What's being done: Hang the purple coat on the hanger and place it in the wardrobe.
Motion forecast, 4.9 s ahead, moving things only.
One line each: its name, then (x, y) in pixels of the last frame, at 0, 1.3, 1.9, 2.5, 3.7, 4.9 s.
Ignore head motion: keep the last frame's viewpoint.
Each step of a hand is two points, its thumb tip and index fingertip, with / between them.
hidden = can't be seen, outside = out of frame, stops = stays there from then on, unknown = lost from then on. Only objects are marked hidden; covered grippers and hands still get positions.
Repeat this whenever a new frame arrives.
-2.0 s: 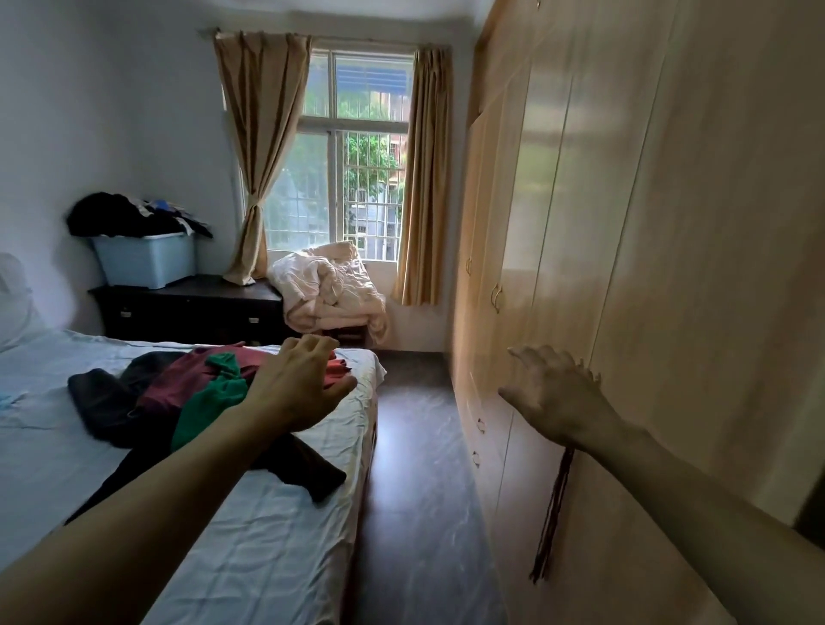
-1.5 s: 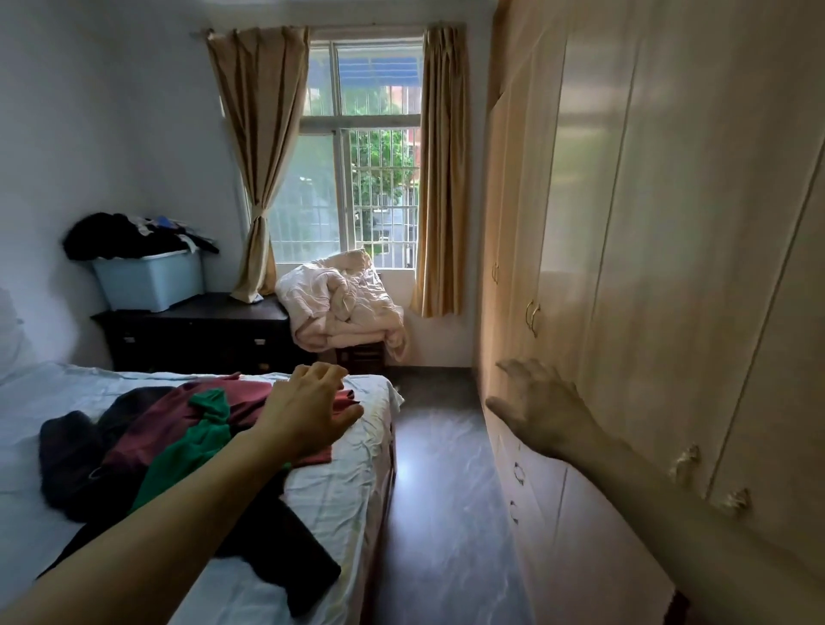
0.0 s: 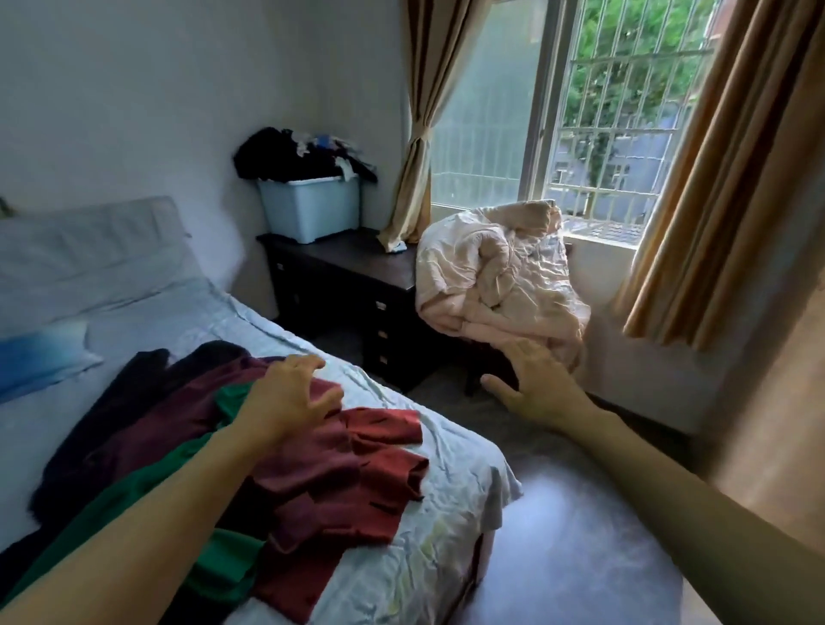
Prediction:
purple coat on teal hanger: (219, 425) (219, 425) (219, 425) (219, 425) (219, 425) (223, 399)
left hand: (346, 392)/(324, 365) (156, 408)/(141, 416) (21, 514)/(7, 527) (55, 533)/(32, 540) (130, 461)/(115, 460) (124, 438)/(119, 436)
right hand: (479, 375)/(494, 345) (259, 337)/(251, 332) (174, 402)/(171, 394) (141, 463)/(141, 446) (165, 437)/(164, 426) (155, 429)/(157, 423)

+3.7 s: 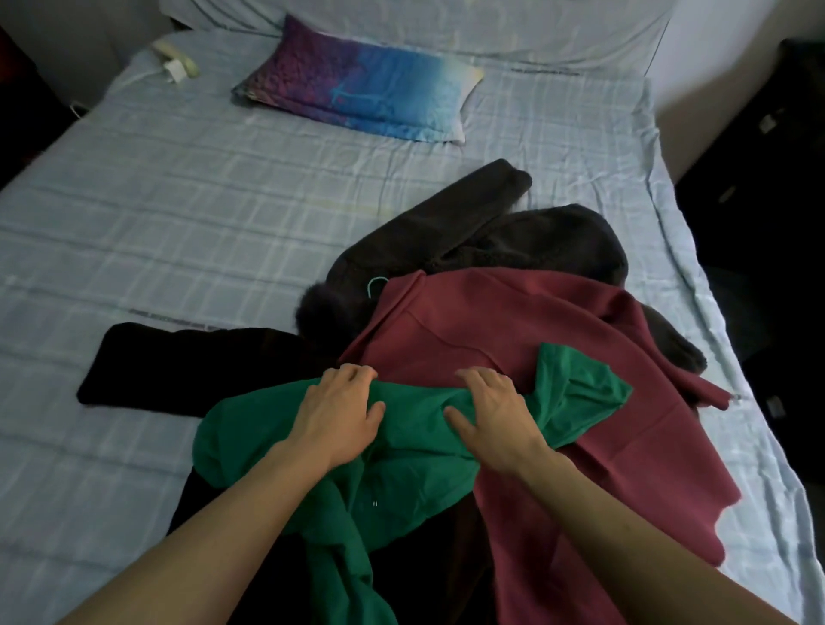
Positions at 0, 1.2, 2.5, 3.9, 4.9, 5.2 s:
purple coat on teal hanger: (567, 432) (553, 345) hidden hidden outside outside
left hand: (385, 399)/(375, 369) (409, 326)/(408, 314) unknown
right hand: (445, 406)/(458, 369) (447, 350)/(456, 330) unknown

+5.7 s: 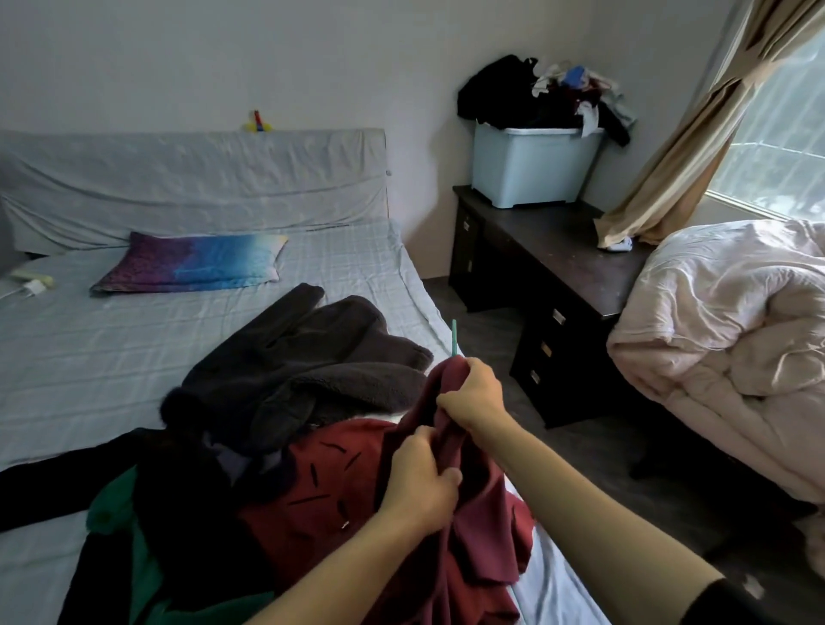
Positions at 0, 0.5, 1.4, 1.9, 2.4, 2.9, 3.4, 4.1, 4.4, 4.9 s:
purple coat on teal hanger: (467, 503) (472, 510) (630, 522) outside hidden outside outside hidden hidden outside
left hand: (456, 471)/(447, 439) (415, 377)/(434, 353) (617, 335)/(637, 265) outside unknown
right hand: (440, 402)/(454, 373) (512, 407)/(487, 369) outside unknown

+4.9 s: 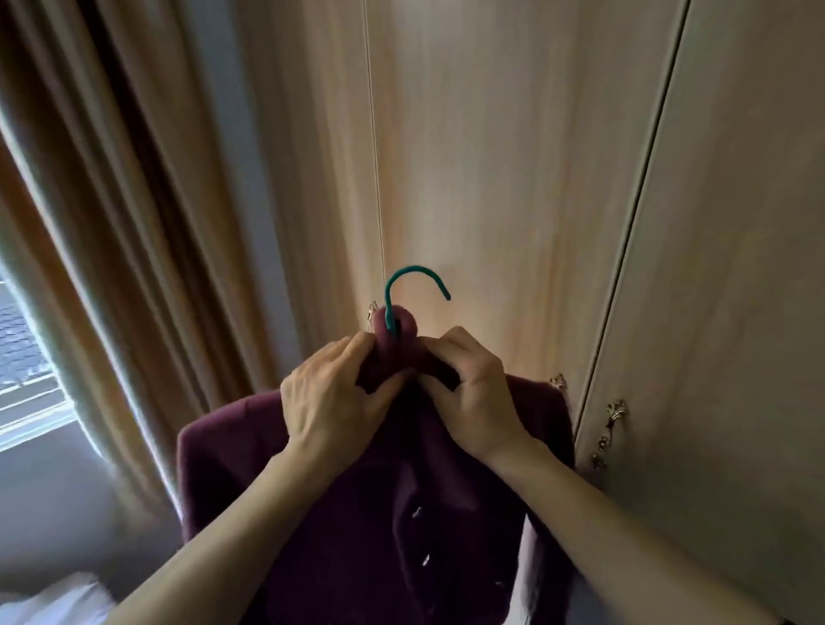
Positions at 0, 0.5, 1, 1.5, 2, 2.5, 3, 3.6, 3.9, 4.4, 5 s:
purple coat on teal hanger: (387, 503) (359, 478) (412, 488) (409, 495) (362, 516) (278, 573) outside hidden hidden hidden hidden
right-hinged wooden wardrobe door: (728, 296) (728, 296) outside outside outside outside outside hidden hidden hidden hidden
left hand: (411, 363)/(376, 361) (417, 396)/(394, 391) (449, 415)/(426, 408) (450, 424)/(426, 417) (419, 446)/(402, 434) (347, 491)/(340, 467) outside/(368, 584) unknown
right hand: (415, 368)/(406, 341) (436, 403)/(458, 378) (555, 417)/(581, 423) (569, 450)/(561, 397) (588, 494)/(544, 428) (564, 562)/(565, 514) outside unknown

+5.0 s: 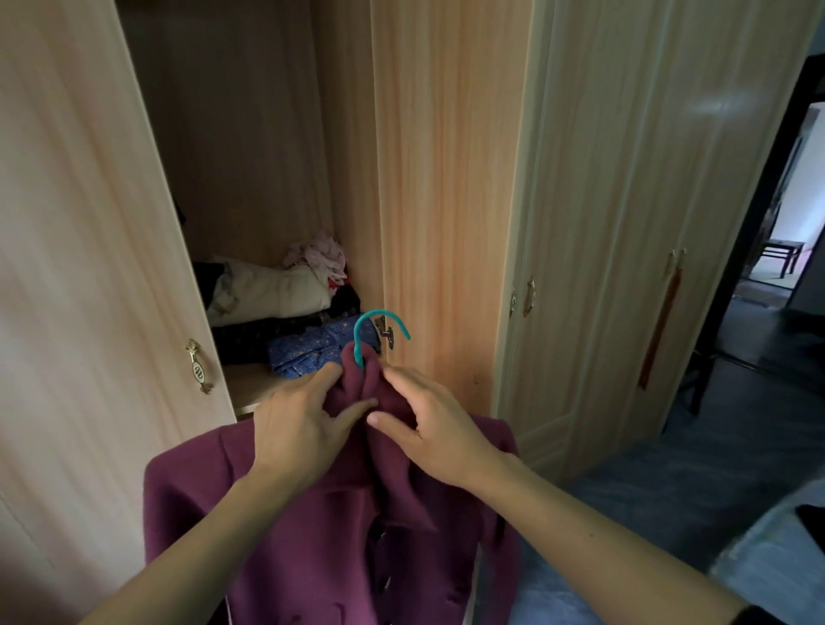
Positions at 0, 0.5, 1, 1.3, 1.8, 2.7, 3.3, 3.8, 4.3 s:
purple coat on teal hanger: (355, 515) (344, 504) (270, 490) (230, 476) (245, 408) (250, 373) (183, 493) (125, 553) outside
left-hinged wooden wardrobe door: (90, 283) (90, 283) (90, 283) (90, 283) outside (36, 208) outside outside outside
left hand: (378, 402)/(336, 402) (341, 414)/(329, 379) (293, 413)/(267, 373) (247, 397)/(243, 359) (213, 307)/(209, 297) (199, 317)/(193, 309) (144, 371)/(123, 363) (31, 433)/(30, 396) outside
right hand: (368, 410)/(368, 357) (320, 408)/(358, 393) (269, 387)/(300, 389) (245, 376)/(277, 379) (250, 337)/(275, 342) (247, 309)/(250, 300) (192, 376)/(208, 376) (104, 422)/(150, 420) outside

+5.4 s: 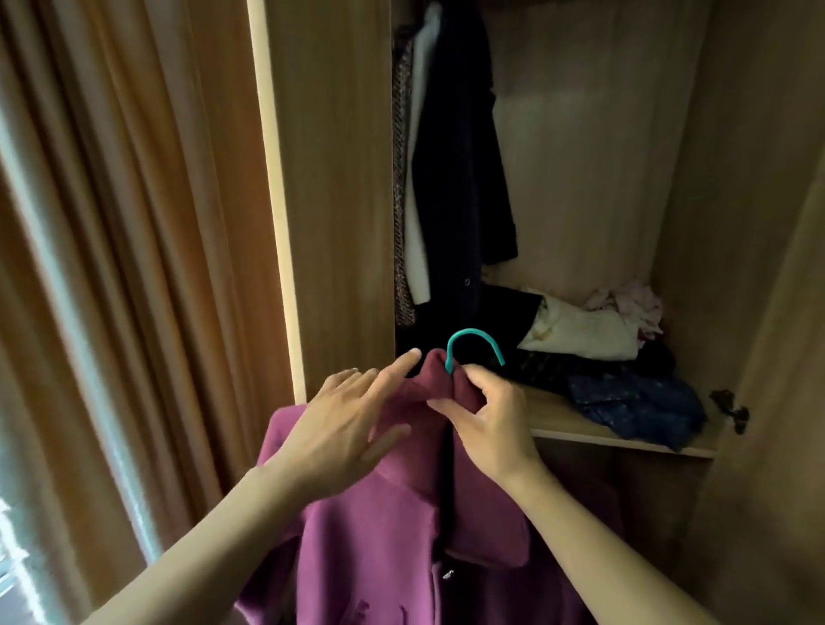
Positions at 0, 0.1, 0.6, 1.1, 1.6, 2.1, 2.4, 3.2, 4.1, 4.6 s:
purple coat on teal hanger: (419, 515) (433, 504) (521, 435) (608, 357) (590, 246) (525, 203) (505, 185) (496, 155) (458, 96) (442, 111)
left hand: (411, 424)/(415, 349) (424, 414)/(434, 353) (449, 333)/(480, 293) (538, 252)/(569, 221) (559, 143)/(592, 115) (508, 115)/(525, 97) (493, 98)/(506, 80) (507, 77)/(516, 62) (489, 11)/outside (478, 31)/(480, 14)
right hand: (426, 400)/(435, 378) (433, 391)/(444, 368) (559, 350)/(547, 285) (679, 259)/(672, 233) (662, 156)/(664, 129) (578, 128)/(578, 107) (550, 111)/(550, 92) (532, 93)/(539, 77) (500, 31)/(503, 16) (483, 49)/(485, 30)

